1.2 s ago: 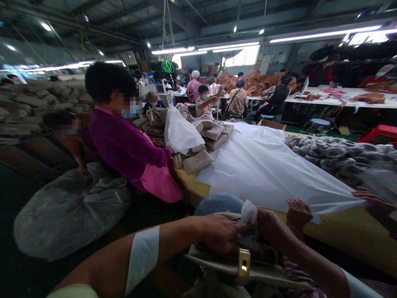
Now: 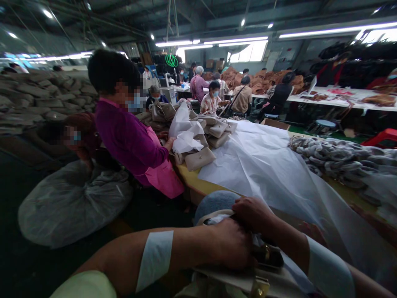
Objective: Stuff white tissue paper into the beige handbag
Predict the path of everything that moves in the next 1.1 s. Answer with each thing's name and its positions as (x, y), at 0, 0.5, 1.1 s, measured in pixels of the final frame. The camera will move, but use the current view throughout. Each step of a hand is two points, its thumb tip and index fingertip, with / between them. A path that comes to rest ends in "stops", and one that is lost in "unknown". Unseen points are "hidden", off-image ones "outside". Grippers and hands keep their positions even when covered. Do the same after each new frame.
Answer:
beige handbag: (245, 267) (237, 256) (242, 258)
left hand: (258, 267)/(244, 249) (248, 252)/(240, 233) (238, 263)/(234, 235)

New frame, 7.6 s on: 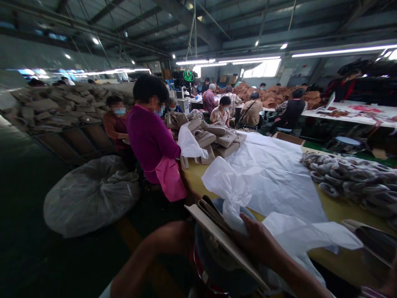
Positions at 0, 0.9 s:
beige handbag: (223, 244) (229, 254)
white tissue paper sheet: (233, 195) (214, 192)
right hand: (235, 233)/(230, 218) (242, 229)/(242, 227)

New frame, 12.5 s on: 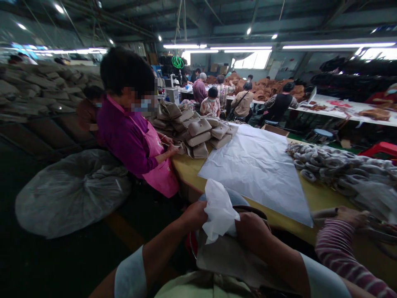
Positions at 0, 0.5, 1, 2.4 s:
white tissue paper sheet: hidden hidden (240, 206) (248, 220)

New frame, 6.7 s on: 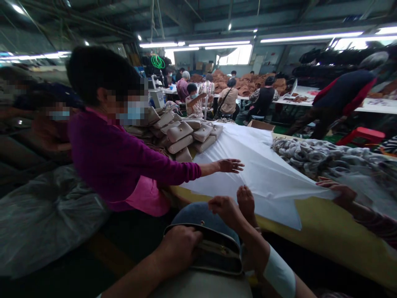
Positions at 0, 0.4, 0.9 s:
beige handbag: (206, 269) (211, 260) (212, 258)

